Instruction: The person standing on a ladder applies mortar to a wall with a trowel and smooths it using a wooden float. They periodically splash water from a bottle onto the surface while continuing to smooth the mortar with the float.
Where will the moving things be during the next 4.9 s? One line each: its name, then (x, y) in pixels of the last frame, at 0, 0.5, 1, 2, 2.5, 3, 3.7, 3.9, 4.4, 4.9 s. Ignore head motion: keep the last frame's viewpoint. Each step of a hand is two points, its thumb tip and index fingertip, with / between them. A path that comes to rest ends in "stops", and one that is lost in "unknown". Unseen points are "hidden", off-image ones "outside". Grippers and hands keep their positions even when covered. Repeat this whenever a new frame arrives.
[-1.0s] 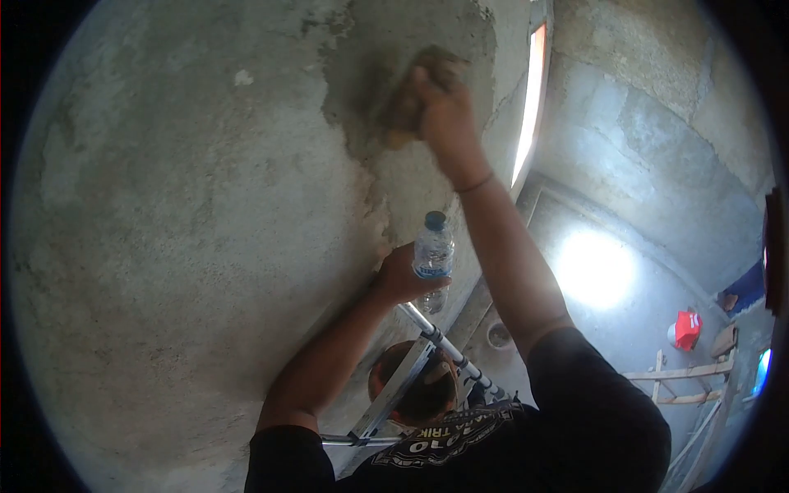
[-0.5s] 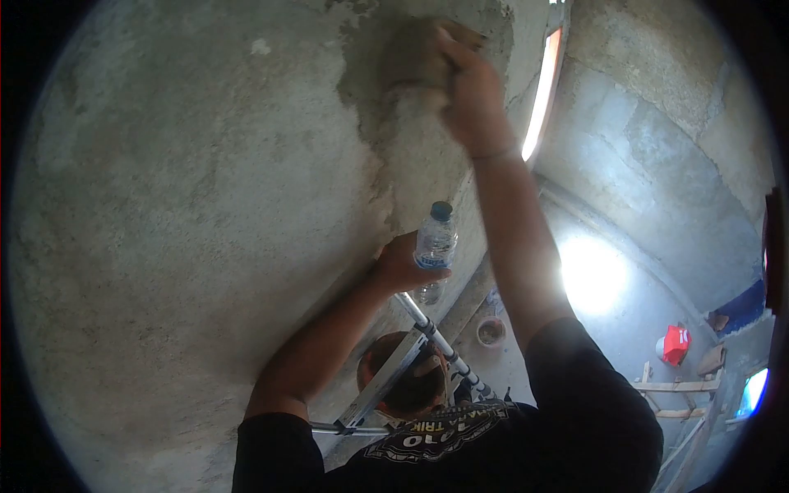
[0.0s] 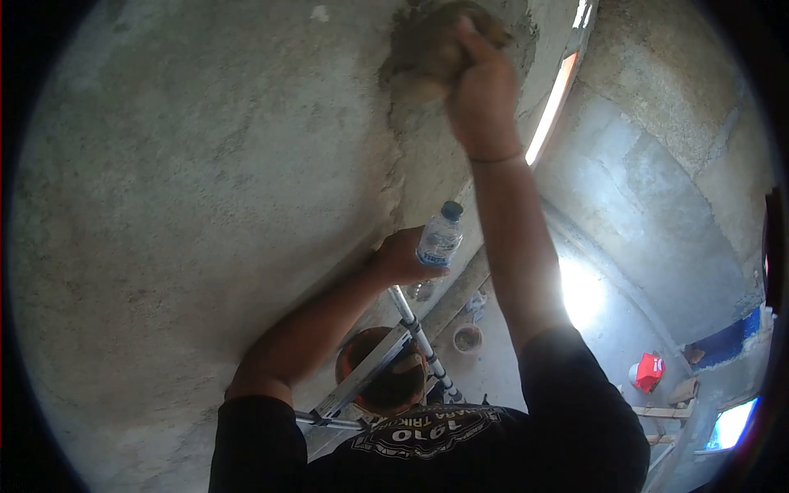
wooden float: (446, 47) (450, 39) (457, 28) (497, 5) outside (468, 196) (421, 373) (397, 369) (395, 373) hidden
left hand: (444, 273)/(439, 244) (443, 274)/(440, 236) (441, 275)/(439, 235) (442, 275)/(440, 238) (442, 276)/(439, 236) (445, 276)/(441, 246) (453, 265)/(442, 244) (453, 260)/(443, 236) (453, 266)/(444, 238) (452, 267)/(444, 244)
right hand: (461, 36)/(454, 23) (466, 18)/(450, 13) (460, 10)/(447, 4) outside outside outside (428, 385)/(431, 383) (402, 390)/(402, 386) (389, 400)/(392, 395) (384, 391)/(383, 387)

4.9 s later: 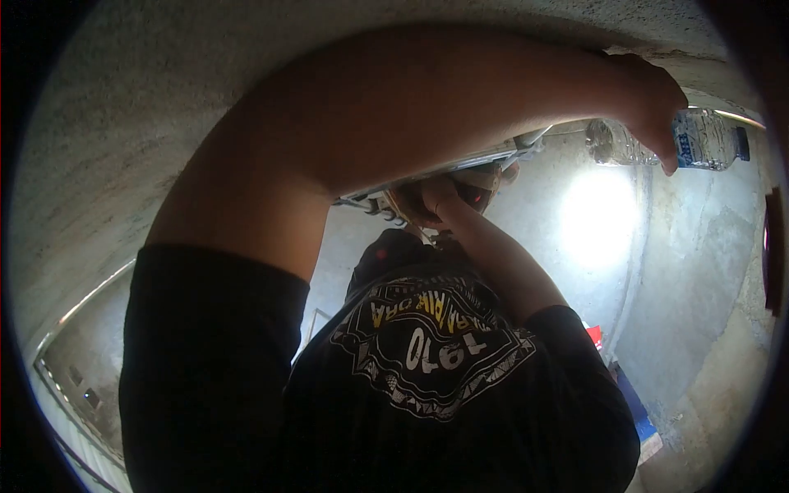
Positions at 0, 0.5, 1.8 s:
clear plastic water bottle: (674, 138) (674, 141) (655, 172)
left hand: (663, 176)/(662, 135) (663, 176)/(659, 129) (635, 205)/(651, 172)
right hand: (424, 188)/(423, 181) (417, 175)/(418, 162) (621, 255)/(625, 223)

